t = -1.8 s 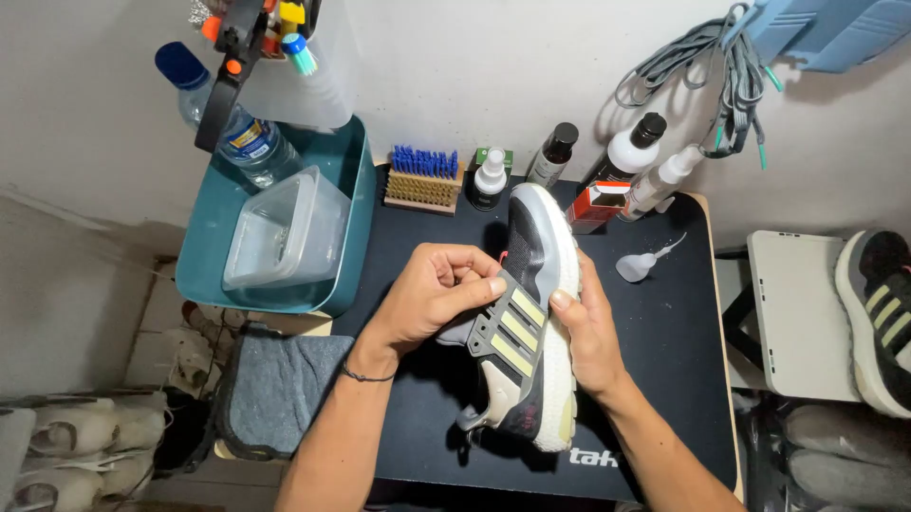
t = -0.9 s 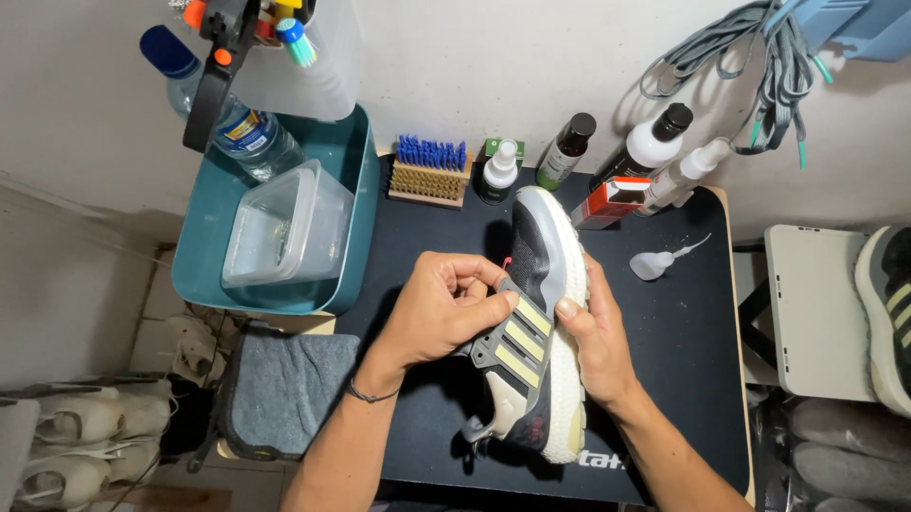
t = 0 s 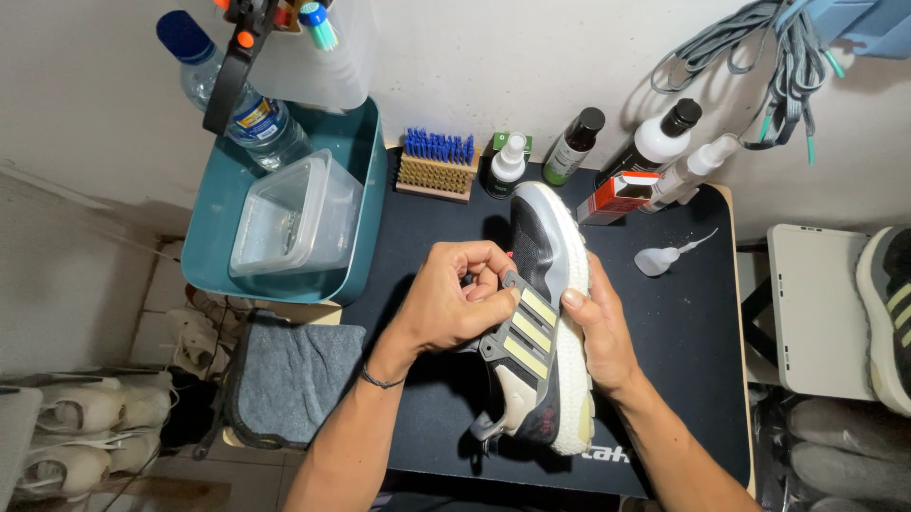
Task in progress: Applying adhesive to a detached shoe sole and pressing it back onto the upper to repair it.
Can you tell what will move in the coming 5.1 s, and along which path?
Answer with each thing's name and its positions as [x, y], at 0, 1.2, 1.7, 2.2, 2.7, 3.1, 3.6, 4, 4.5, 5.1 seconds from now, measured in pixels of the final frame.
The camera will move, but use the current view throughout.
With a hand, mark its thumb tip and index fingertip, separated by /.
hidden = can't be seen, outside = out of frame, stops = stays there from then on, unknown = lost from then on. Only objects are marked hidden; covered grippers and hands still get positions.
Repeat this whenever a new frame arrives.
grey and black sneaker with pale yellow stripes: [542, 323] [548, 322] [545, 323] [543, 324] [546, 326] [573, 328] [578, 341] [578, 337] [577, 338] [569, 329]
left hand: [519, 303]/[513, 292] [528, 282]/[508, 265] [522, 298]/[508, 274] [520, 288]/[500, 276] [514, 251]/[511, 247] [528, 265]/[553, 256] [526, 286]/[561, 282] [525, 299]/[563, 294] [528, 284]/[558, 297] [529, 261]/[521, 274]
right hand: [569, 292]/[557, 239] [567, 290]/[549, 236] [565, 293]/[548, 244] [565, 294]/[548, 245] [563, 291]/[546, 235] [597, 259]/[548, 291] [579, 263]/[545, 302] [574, 261]/[548, 304] [575, 261]/[558, 310] [585, 278]/[543, 266]

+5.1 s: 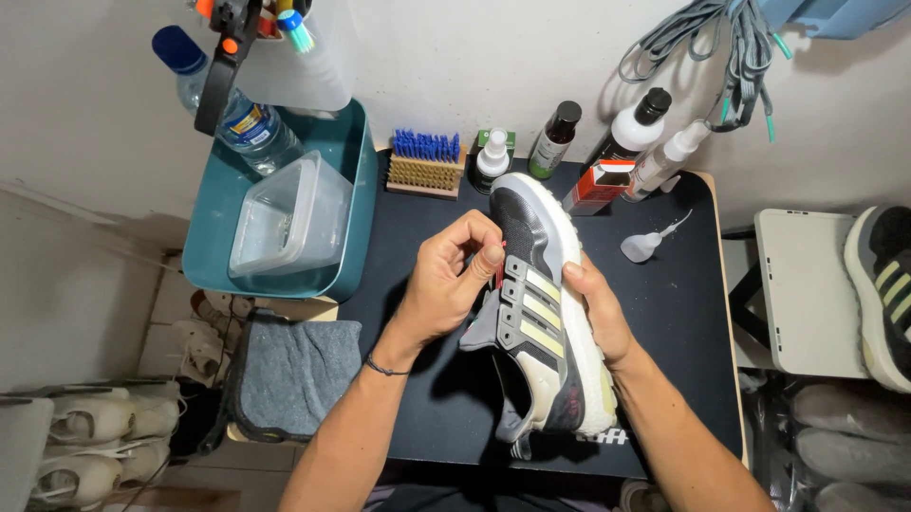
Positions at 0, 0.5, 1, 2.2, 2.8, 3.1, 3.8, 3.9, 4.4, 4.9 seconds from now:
grey and black sneaker with pale yellow stripes: [549, 310] [546, 304] [540, 305] [539, 308] [544, 311] [546, 311] [563, 331] [566, 336] [571, 314] [558, 271]
left hand: [506, 245]/[500, 259] [521, 283]/[512, 253] [513, 279]/[508, 258] [508, 269]/[503, 260] [508, 258]/[507, 257] [509, 256]/[507, 259] [514, 273]/[535, 264] [513, 272]/[535, 266] [530, 345]/[522, 246] [535, 299]/[498, 237]
right hand: [562, 260]/[523, 252] [563, 271]/[546, 223] [559, 273]/[545, 225] [555, 273]/[536, 229] [563, 267]/[525, 229] [563, 264]/[518, 249] [549, 248]/[516, 273] [548, 258]/[518, 278] [568, 269]/[551, 280] [577, 264]/[570, 272]

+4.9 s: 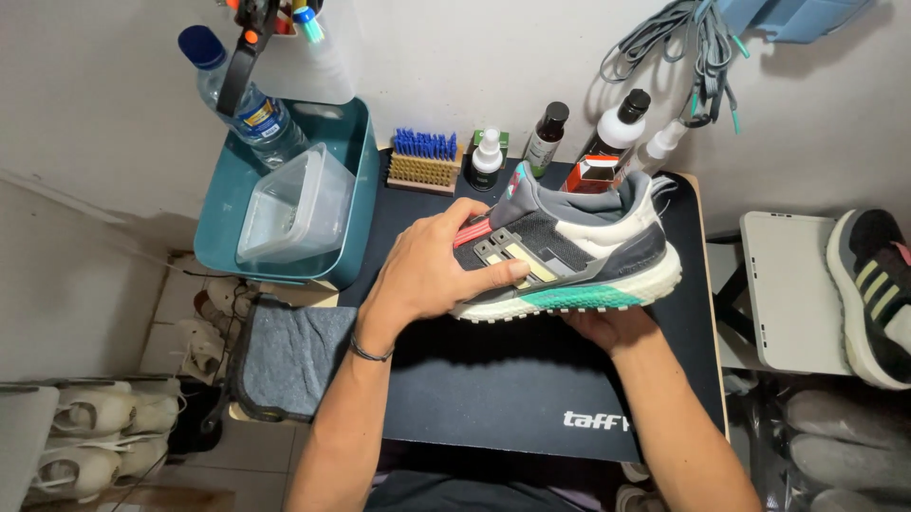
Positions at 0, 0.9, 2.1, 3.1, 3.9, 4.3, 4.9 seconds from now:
grey and black sneaker with pale yellow stripes: [548, 259] [489, 263] [497, 298] stops
grey lace cage piece with a yellow stripe: hidden hidden [543, 304] [528, 278] stops
left hand: [523, 275]/[491, 222] [470, 271]/[431, 254] [509, 328]/[466, 263] [508, 314]/[483, 269] [511, 310]/[489, 259] [512, 312]/[495, 258] [511, 314]/[484, 268]
right hand: [568, 257]/[561, 265] [557, 289]/[574, 265] [557, 312]/[574, 309] [534, 275]/[531, 248] stops

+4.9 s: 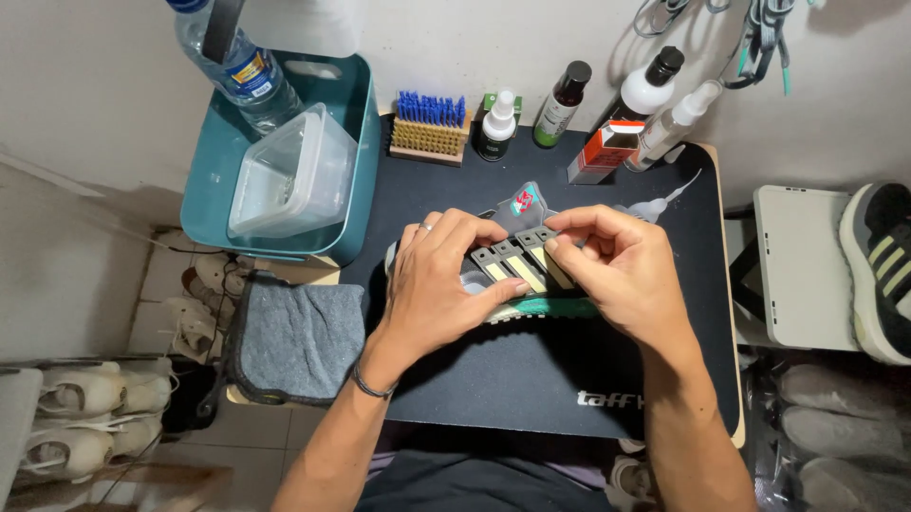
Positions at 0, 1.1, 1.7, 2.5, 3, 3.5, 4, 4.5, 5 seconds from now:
left hand: [532, 289]/[502, 240] [531, 289]/[500, 240] [532, 289]/[502, 240] [532, 290]/[502, 241] [515, 242]/[512, 244] [523, 244]/[512, 252] [526, 242]/[516, 250] [527, 231]/[520, 241] [527, 227]/[519, 238]
right hand: [555, 248]/[550, 222] [551, 247]/[549, 225] [550, 246]/[549, 225] [547, 245]/[546, 226] [553, 247]/[549, 228] [562, 252]/[558, 230] [575, 285]/[576, 274] [580, 277]/[582, 267] [583, 270]/[580, 263]

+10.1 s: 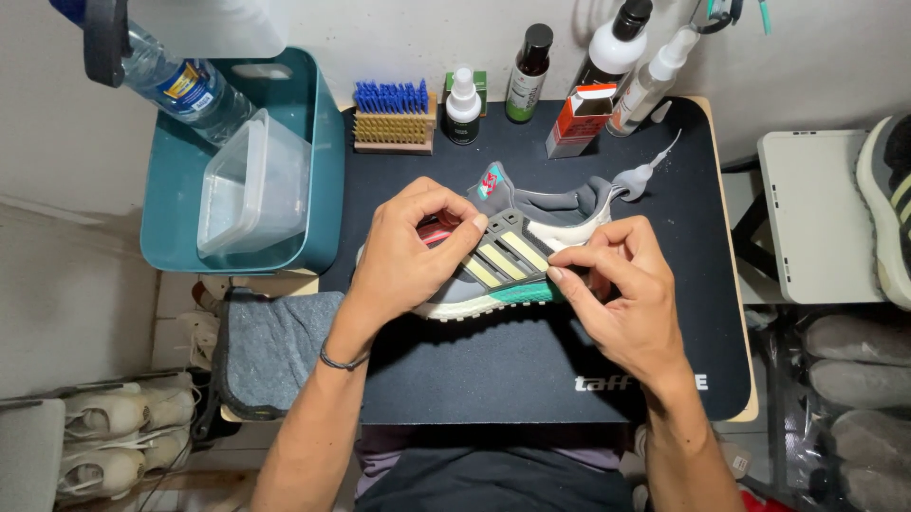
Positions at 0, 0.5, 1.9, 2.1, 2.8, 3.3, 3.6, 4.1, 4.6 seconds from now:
left hand: [479, 227]/[479, 228] [479, 222]/[480, 225] [484, 230]/[484, 233] [486, 227]/[486, 230] [515, 230]/[504, 235] [528, 248]/[513, 245] [535, 253]/[521, 244] [539, 251]/[528, 234] [540, 250]/[527, 239]
right hand: [556, 266]/[556, 255] [557, 273]/[571, 246] [546, 276]/[610, 234] [548, 269]/[608, 231] [551, 270]/[612, 230] [550, 271]/[610, 226] stops

